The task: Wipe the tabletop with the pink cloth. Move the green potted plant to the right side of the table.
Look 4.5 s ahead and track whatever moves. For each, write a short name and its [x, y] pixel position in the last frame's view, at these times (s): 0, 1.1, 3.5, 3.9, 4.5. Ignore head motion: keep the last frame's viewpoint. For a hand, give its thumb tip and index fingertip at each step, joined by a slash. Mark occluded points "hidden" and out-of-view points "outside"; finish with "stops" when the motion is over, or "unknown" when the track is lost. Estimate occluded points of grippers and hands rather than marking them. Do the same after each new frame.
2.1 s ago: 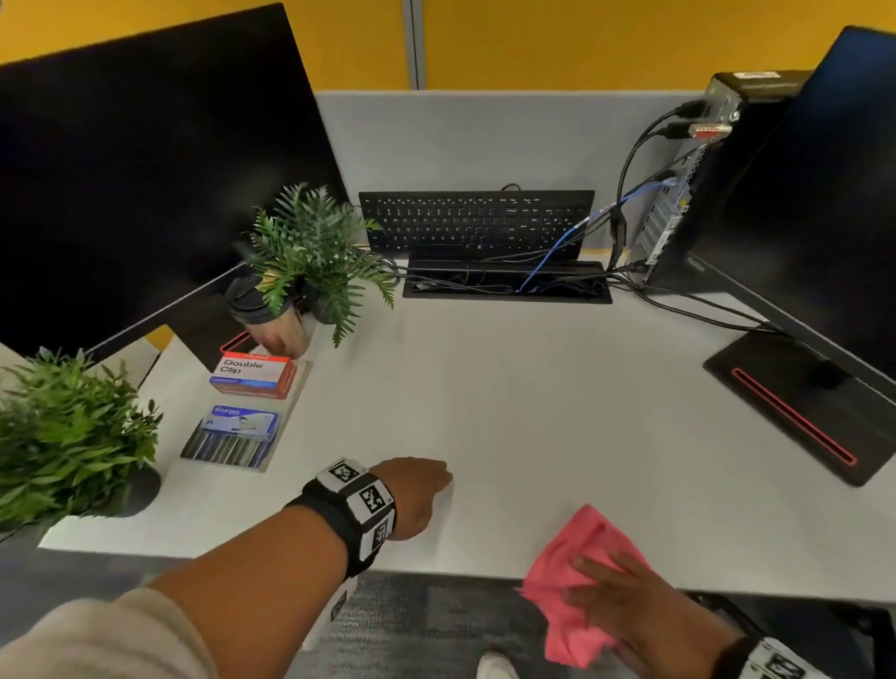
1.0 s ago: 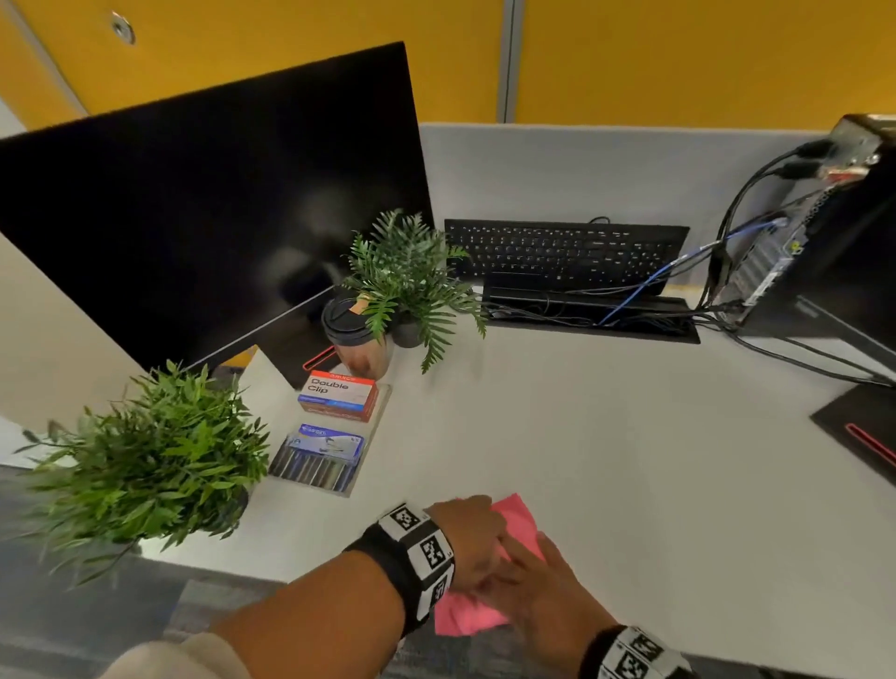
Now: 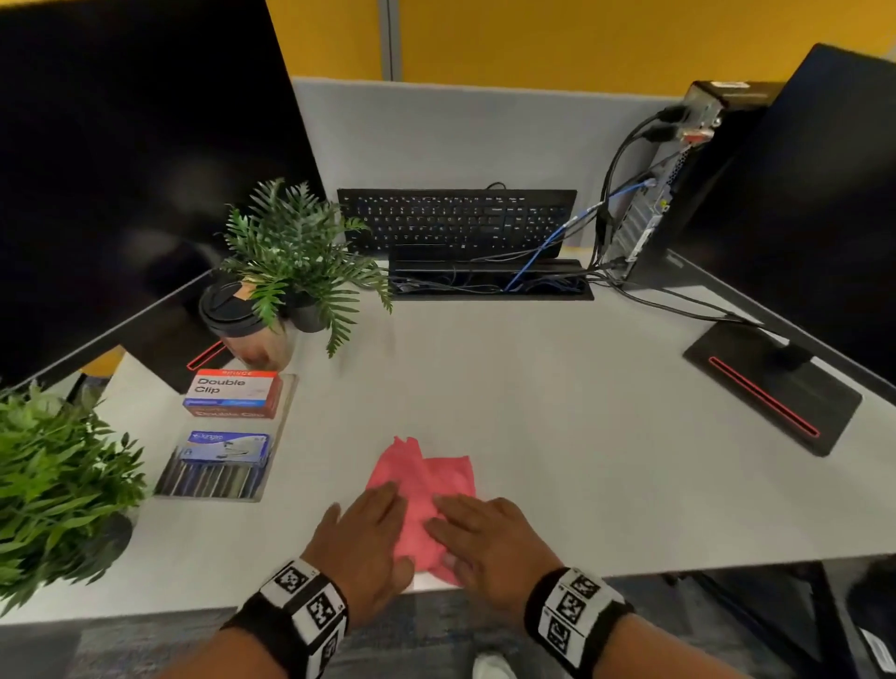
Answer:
pink cloth: [421, 504] [539, 515] [545, 509] stops
bushy light-green potted plant: [53, 493] [53, 493] [467, 275] [605, 276] [608, 282]
left hand: [414, 556]/[402, 503] [568, 584]/[542, 547] [424, 353]/[419, 323] [579, 323]/[567, 305] [574, 327]/[564, 311]
right hand: [443, 575]/[428, 538] [595, 584]/[585, 529] [459, 366]/[458, 350] [576, 334]/[580, 324] [597, 316]/[594, 321]

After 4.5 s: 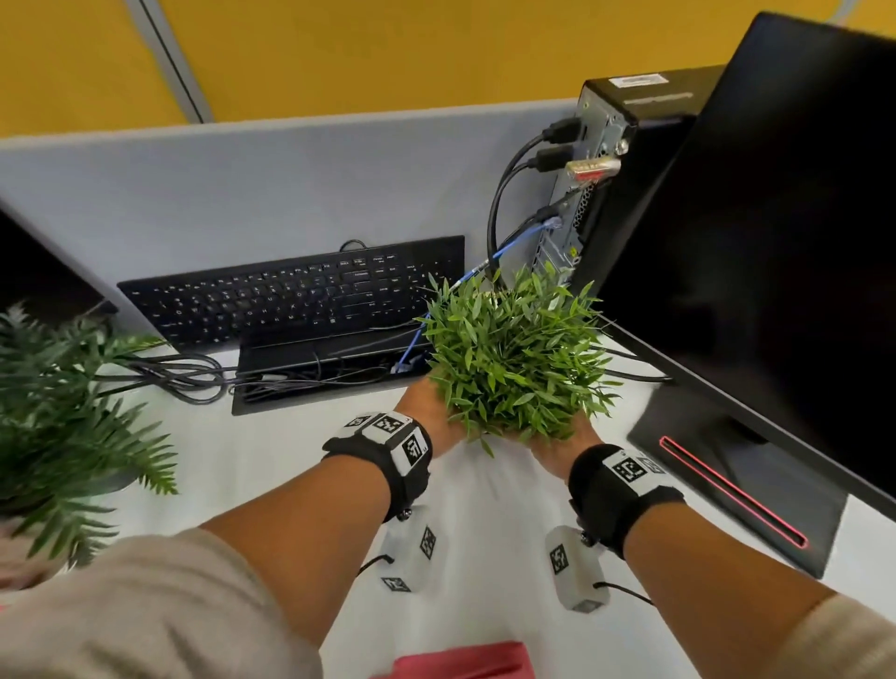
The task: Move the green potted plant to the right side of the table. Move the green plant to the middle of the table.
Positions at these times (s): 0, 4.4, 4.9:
bushy light-green potted plant: [518, 358] [459, 376] [459, 376]
dark-green potted fern: [63, 427] hidden [166, 409]

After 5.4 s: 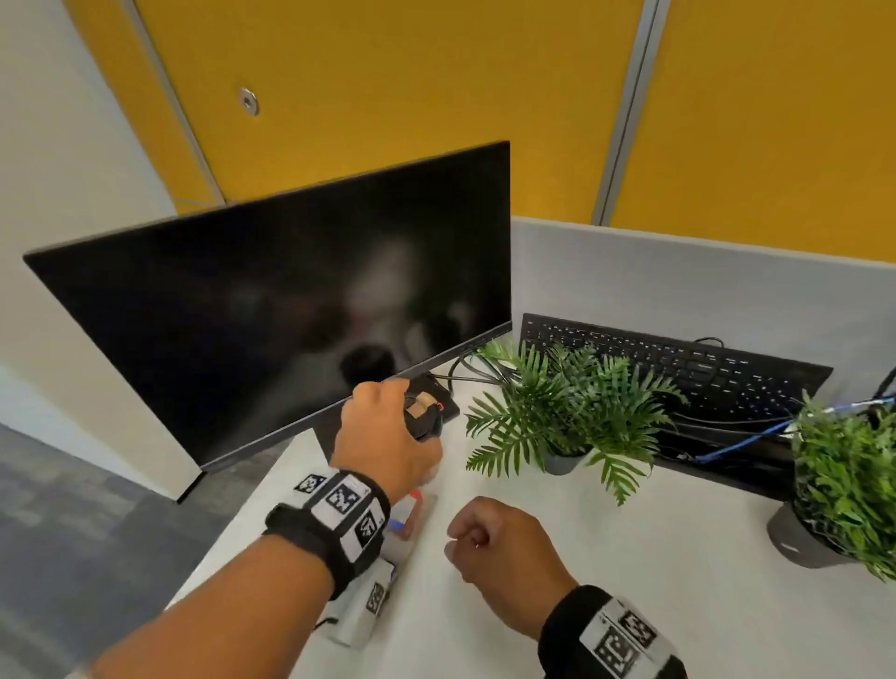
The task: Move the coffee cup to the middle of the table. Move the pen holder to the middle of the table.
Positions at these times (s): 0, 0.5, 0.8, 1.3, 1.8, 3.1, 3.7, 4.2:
coffee cup with black lid: [417, 427] [431, 429] [522, 501] [680, 567] [647, 485] [616, 449] stops
Double Clip box: [403, 514] [403, 514] [403, 514] [403, 514] [403, 514] [403, 514] [366, 498] [278, 599]
blue stapler box: [365, 560] [365, 560] [365, 560] [365, 560] [365, 560] [365, 560] [362, 572] outside
left hand: [439, 437]/[413, 392] [454, 447]/[415, 395] [567, 543]/[514, 454] [730, 613]/[668, 512] [580, 516]/[580, 465] [502, 551]/[498, 544] [347, 570]/[357, 548] outside
right hand: [450, 545]/[453, 546] [493, 562]/[485, 558] [473, 583]/[521, 492] [636, 596]/[681, 545] [625, 524]/[650, 462] [615, 526]/[608, 519] [386, 529]/[386, 493] [294, 637]/[307, 597]

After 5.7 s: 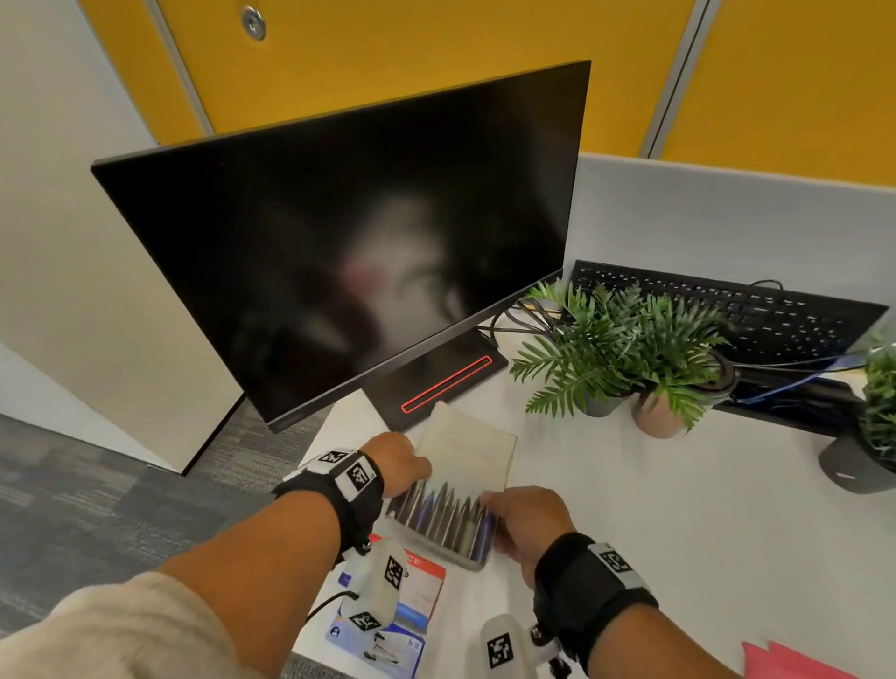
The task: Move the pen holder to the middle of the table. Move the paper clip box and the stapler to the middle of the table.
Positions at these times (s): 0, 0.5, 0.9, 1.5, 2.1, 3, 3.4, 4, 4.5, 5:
bushy light-green potted plant: [868, 427] [868, 427] [868, 427] [868, 427] [868, 427] [868, 427] [889, 425] stops
flat pen holder with pen pattern: [455, 486] [608, 530] [780, 527] [778, 493] [775, 474] [758, 466] stops
left hand: [430, 466]/[408, 481] [575, 517]/[569, 524] [747, 535]/[746, 541] [769, 583]/[748, 531] [754, 523]/[750, 499] [670, 455]/[631, 443] [681, 444]/[639, 423] [689, 475]/[651, 441] [459, 563]/[467, 535] [366, 601]/[390, 532]
right hand: [475, 501]/[484, 522] [645, 533]/[625, 529] [826, 547]/[805, 539] [826, 584]/[801, 527] [823, 540]/[796, 495] [883, 472]/outside [852, 464]/[848, 465] outside/[892, 519] [577, 588]/[567, 582] [405, 626]/[420, 572]

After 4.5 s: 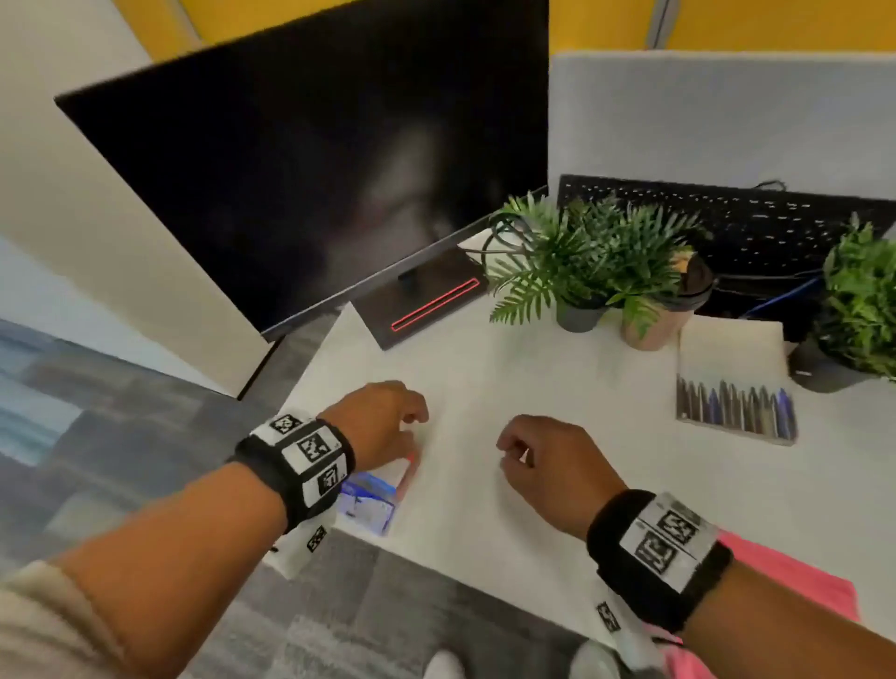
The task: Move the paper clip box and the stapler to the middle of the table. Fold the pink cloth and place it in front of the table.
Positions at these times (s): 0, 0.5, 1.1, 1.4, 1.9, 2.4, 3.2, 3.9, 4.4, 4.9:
Double Clip box: [392, 472] [373, 452] [562, 400] [611, 374] [647, 354] stops
blue stapler box: [364, 508] [364, 508] hidden hidden hidden hidden [347, 500] [584, 409] [638, 395] [638, 395]
left hand: [419, 436]/[430, 417] [350, 467]/[373, 418] [527, 412]/[533, 372] [575, 405]/[585, 362] [609, 385]/[622, 333] [609, 387]/[619, 333] [304, 521]/[338, 470] [551, 415]/[550, 391] [616, 393]/[618, 372] [618, 396]/[618, 371]
right hand: [513, 455]/[506, 450] [379, 485]/[394, 448] [587, 427]/[582, 395] [638, 431]/[631, 388] [671, 402]/[669, 355] [670, 402]/[668, 354] [365, 529]/[377, 492] [609, 429]/[605, 399] [671, 407]/[665, 394] [672, 408]/[664, 385]

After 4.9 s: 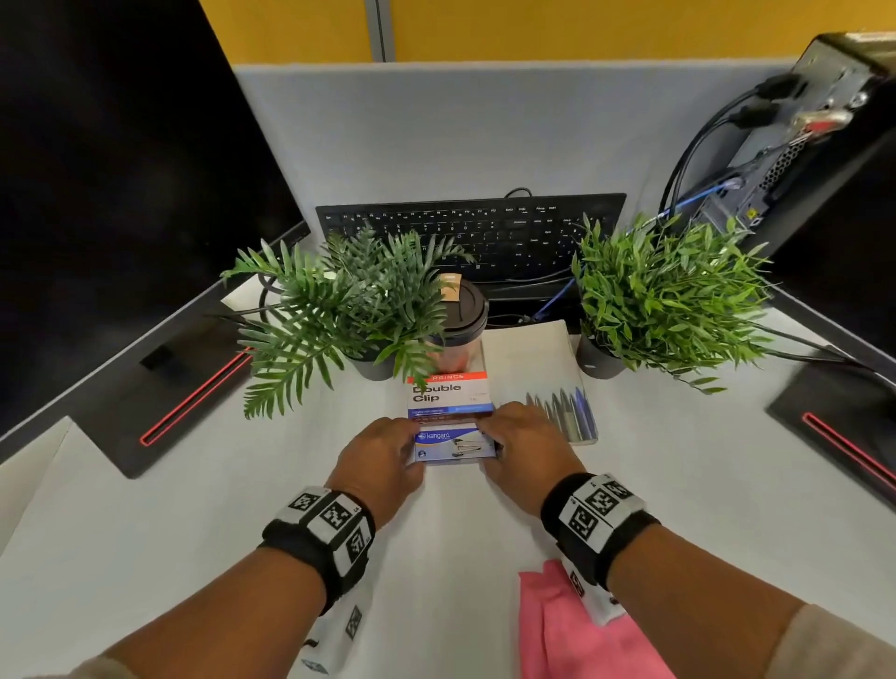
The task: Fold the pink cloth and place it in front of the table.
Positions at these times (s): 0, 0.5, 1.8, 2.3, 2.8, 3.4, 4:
pink cloth: [585, 633] outside [473, 678] [474, 673] [617, 629] outside outside
left hand: [426, 459]/[422, 428] [593, 651]/[569, 568] outside/[473, 644] outside outside/[566, 670] outside/[878, 599] outside/[887, 568]
right hand: [479, 457]/[468, 431] [649, 675]/[650, 639] outside/[475, 627] outside/[454, 654] outside/[635, 670] outside outside

